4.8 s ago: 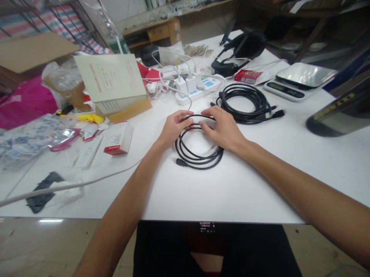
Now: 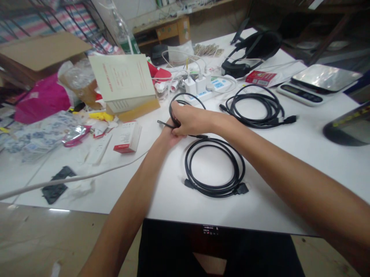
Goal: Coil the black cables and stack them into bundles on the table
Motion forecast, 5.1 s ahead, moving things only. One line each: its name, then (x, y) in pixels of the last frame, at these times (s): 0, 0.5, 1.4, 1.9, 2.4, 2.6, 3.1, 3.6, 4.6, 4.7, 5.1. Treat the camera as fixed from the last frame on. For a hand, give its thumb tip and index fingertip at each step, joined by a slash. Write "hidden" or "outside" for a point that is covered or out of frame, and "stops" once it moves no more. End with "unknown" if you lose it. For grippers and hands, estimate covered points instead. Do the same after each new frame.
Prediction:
black HDMI cable: (186, 112) (194, 65) (196, 129) (204, 134) (204, 130) (206, 129) (213, 132) (207, 127) (205, 146) (206, 156) (211, 166)
left hand: (182, 114)/(183, 115) (187, 108)/(192, 107) (174, 104)/(187, 105) (198, 118)/(196, 109) (192, 127)/(197, 108) (191, 122)/(194, 102) (195, 131)/(207, 110) (193, 125)/(197, 109) (197, 136)/(210, 126) (198, 142)/(211, 132) (206, 154)/(217, 141)
right hand: (177, 133)/(173, 118) (192, 24)/(203, 45) (188, 141)/(194, 137) (191, 150)/(202, 148) (207, 133)/(204, 131) (215, 119)/(209, 115) (221, 115)/(220, 114) (215, 113)/(221, 105) (211, 130)/(211, 133) (212, 140)/(207, 141) (221, 157)/(213, 155)

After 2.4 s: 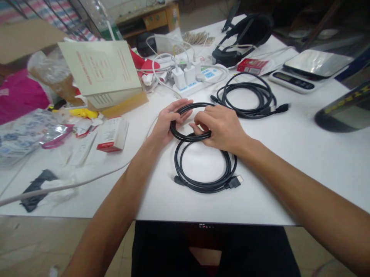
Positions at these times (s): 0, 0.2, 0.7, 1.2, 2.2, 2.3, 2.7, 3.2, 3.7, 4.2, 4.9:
black HDMI cable: (194, 122) (195, 121) (201, 124) (195, 120) (194, 140) (195, 151) (201, 161) (203, 164) (204, 176) stops
black HDMI cable: (250, 95) (250, 95) (250, 95) (250, 95) (250, 95) (250, 95) (250, 95) (250, 95) (250, 95) (250, 95) (257, 78)
left hand: (181, 120)/(186, 100) (179, 115)/(182, 93) (184, 124)/(196, 101) (182, 118)/(185, 100) (186, 130)/(199, 118) (187, 136)/(201, 124) (195, 148)/(207, 134) (199, 152)/(210, 130) (206, 140)/(211, 135) (186, 105)/(185, 100) (178, 101)/(179, 99)
right hand: (197, 125)/(194, 124) (203, 110)/(198, 106) (208, 104)/(209, 104) (203, 103)/(211, 94) (199, 122)/(200, 125) (200, 132)/(197, 134) (210, 151)/(203, 149) (201, 117)/(216, 131) (205, 107)/(229, 123) (220, 96)/(230, 95) (233, 85)/(241, 88)

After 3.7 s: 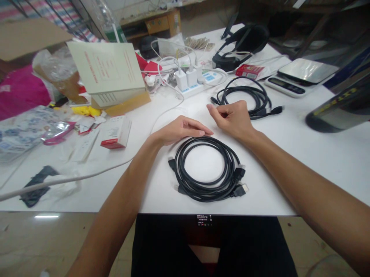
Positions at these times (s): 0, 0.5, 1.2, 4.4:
black HDMI cable: (247, 95) (247, 95) (254, 82) (188, 91)
left hand: (207, 137)/(212, 133) (189, 105)/(188, 101) (181, 101)/(182, 99) (162, 97)/(173, 100)
right hand: (207, 107)/(229, 122) (220, 97)/(229, 97) (232, 88)/(239, 91) unknown

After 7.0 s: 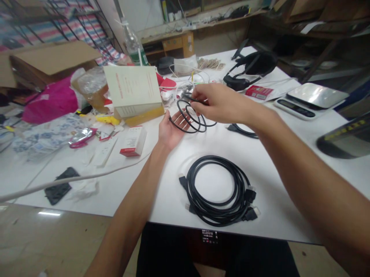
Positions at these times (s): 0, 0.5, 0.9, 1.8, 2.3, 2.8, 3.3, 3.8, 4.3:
black HDMI cable: (191, 115) (191, 112) (195, 106) (210, 99) (204, 120) (230, 72) (214, 125) (213, 129) (212, 133)
left hand: (168, 110)/(180, 110) (171, 108)/(185, 108) (165, 106)/(180, 108) (160, 107)/(172, 107) (160, 107)/(170, 111) (180, 110)/(195, 127) (196, 119)/(208, 128) (198, 116)/(201, 120) (202, 125)/(204, 119)
right hand: (193, 108)/(194, 106) (190, 129)/(189, 119) (186, 114)/(185, 112) (191, 87)/(205, 93) (179, 115)/(195, 117) (221, 74)/(248, 84) (206, 144)/(208, 136) (204, 148)/(213, 151) (203, 152)/(216, 150)

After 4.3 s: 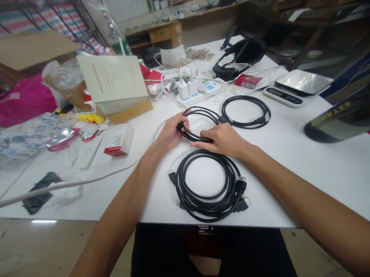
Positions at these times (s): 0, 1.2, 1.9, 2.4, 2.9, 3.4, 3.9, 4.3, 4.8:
black HDMI cable: (201, 125) (203, 123) (199, 118) (200, 124) (199, 155) (200, 179) (199, 181) (199, 181) (208, 174)
left hand: (189, 118)/(192, 111) (192, 117)/(192, 112) (187, 118)/(186, 117) (191, 119)/(189, 119) (192, 136)/(203, 128) (197, 164)/(212, 149) (200, 164)/(212, 153) (197, 162)/(215, 148) (196, 164)/(216, 146)
right hand: (192, 146)/(206, 143) (210, 114)/(210, 110) (224, 93)/(214, 104) (212, 104)/(205, 116) (213, 153)/(212, 148) (232, 169)/(232, 188) (203, 134)/(217, 151) (191, 232)/(192, 206) (210, 231)/(213, 205)

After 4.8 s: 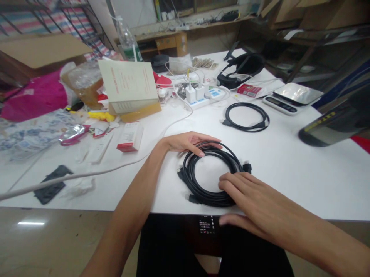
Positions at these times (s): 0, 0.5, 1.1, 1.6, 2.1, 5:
black HDMI cable: (247, 117) (247, 117) (247, 117) (251, 113) (238, 92) (207, 112)
left hand: (206, 159)/(223, 144) (208, 153)/(221, 144) (192, 112)/(178, 100) (196, 113)/(182, 98) (191, 108)/(176, 101) (190, 110)/(199, 113)
right hand: (218, 217)/(220, 196) (231, 146)/(234, 139) (226, 126)/(237, 125) (230, 121)/(237, 123) (232, 98)/(233, 102) (233, 58)/(222, 78)

